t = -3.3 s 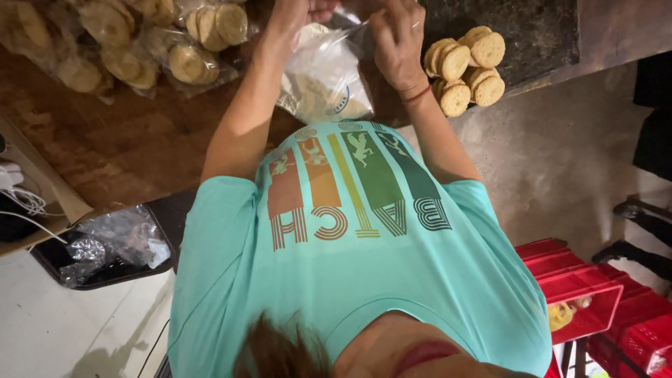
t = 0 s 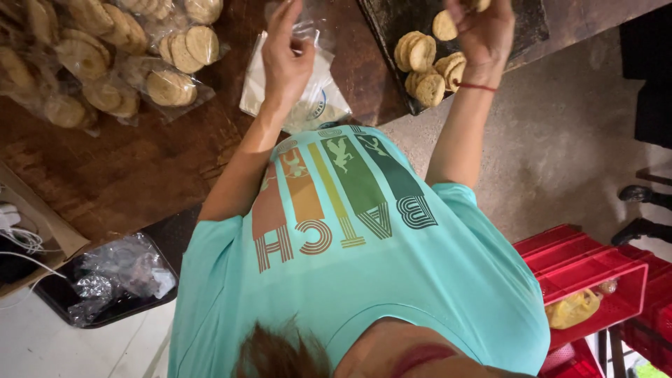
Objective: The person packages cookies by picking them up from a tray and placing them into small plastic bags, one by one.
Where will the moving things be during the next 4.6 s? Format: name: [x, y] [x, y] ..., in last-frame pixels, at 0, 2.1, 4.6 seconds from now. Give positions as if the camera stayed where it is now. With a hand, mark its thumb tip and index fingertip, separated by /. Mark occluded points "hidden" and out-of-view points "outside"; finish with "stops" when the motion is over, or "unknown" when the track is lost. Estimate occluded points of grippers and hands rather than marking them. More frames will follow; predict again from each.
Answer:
stack of round cookies: [416, 51] [416, 51] [406, 27]
small clear plastic bag: hidden [301, 63] [295, 44]
left hand: [309, 41]/outside [282, 30]/[281, 29] [293, 49]/[288, 30]
right hand: outside [317, 46]/[321, 28] [423, 4]/[409, 21]

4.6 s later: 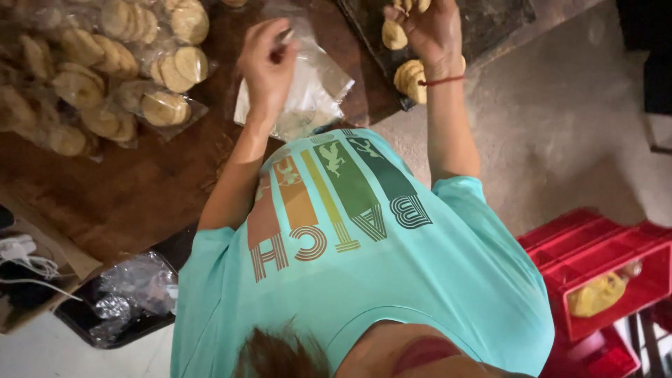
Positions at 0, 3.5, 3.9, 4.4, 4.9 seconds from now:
small clear plastic bag: hidden [305, 54] [304, 47] [301, 46] [316, 35]
left hand: [296, 42]/[289, 23] [280, 46]/[277, 33] [284, 53]/[280, 35] [289, 45]/[283, 35] [318, 4]/outside
right hand: outside [399, 38]/[406, 19] [397, 33]/outside unknown

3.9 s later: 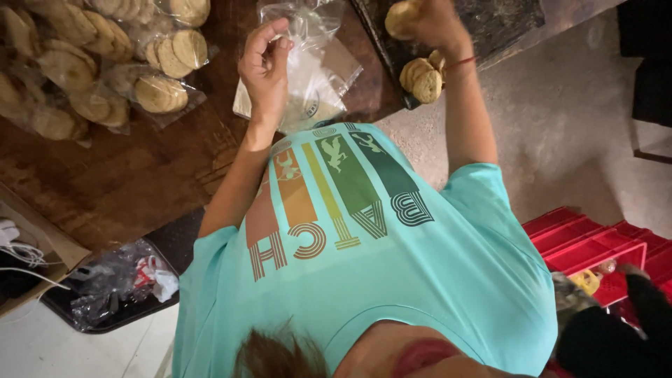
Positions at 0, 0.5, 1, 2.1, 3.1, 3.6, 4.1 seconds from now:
small bunch of round cookies: [402, 20] hidden hidden [315, 17] hidden hidden hidden
small clear plastic bag: [307, 37] [303, 36] [319, 26] [320, 41] hidden hidden hidden
left hand: [285, 42]/[282, 23] [291, 34]/[285, 24] outside [312, 20]/outside unknown

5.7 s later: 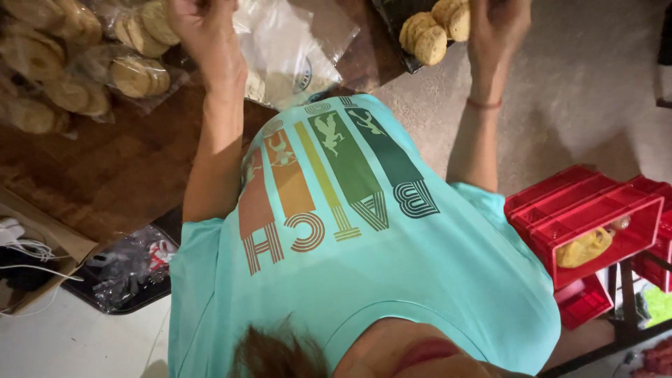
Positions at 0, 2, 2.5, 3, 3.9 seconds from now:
stack of round cookies: [454, 17] outside outside outside outside
small clear plastic bag: [268, 37] [282, 33] [279, 26] [288, 23] outside
left hand: outside outside outside [252, 0]/outside outside
right hand: [476, 1]/[479, 4] outside outside outside outside

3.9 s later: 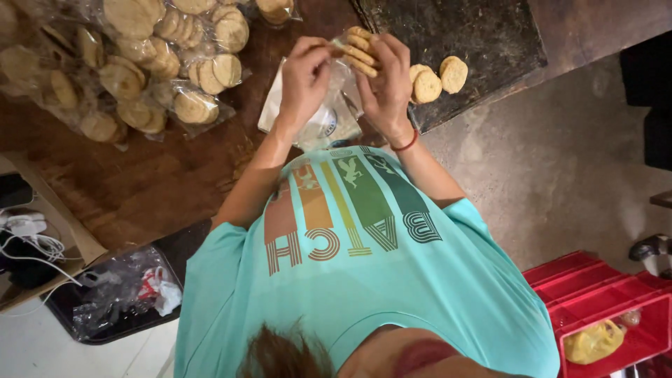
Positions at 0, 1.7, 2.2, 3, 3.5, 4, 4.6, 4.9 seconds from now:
stack of round cookies: [423, 84] [423, 84] [423, 84] [423, 84] [423, 84] [409, 92] [427, 94] [442, 94]
small clear plastic bag: hidden [296, 101] [303, 101] [314, 102] [304, 103] stops
left hand: [327, 64]/[335, 48] [211, 84]/[205, 89] unknown
right hand: [357, 66]/[374, 41] [341, 76]/[342, 75] [353, 89]/[351, 84] [322, 72]/[325, 71] [306, 81]/[306, 76] [410, 101]/[415, 79] [425, 96]/[443, 78] [467, 90]/[452, 80]

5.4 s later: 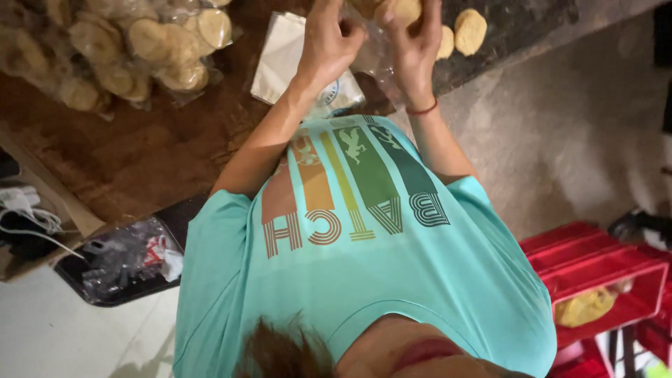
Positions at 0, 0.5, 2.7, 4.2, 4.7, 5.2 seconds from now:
stack of round cookies: [397, 9] [373, 12] hidden hidden hidden hidden
small bunch of round cookies: [469, 31] [469, 31] [469, 31] [438, 4] outside outside
small clear plastic bag: [373, 55] [370, 26] hidden hidden hidden hidden
small clear plastic bag: hidden hidden [315, 52] [312, 26] [311, 0] outside
right hand: [389, 16]/outside [368, 25]/[377, 3] [348, 23]/[349, 14] [428, 4]/outside unknown

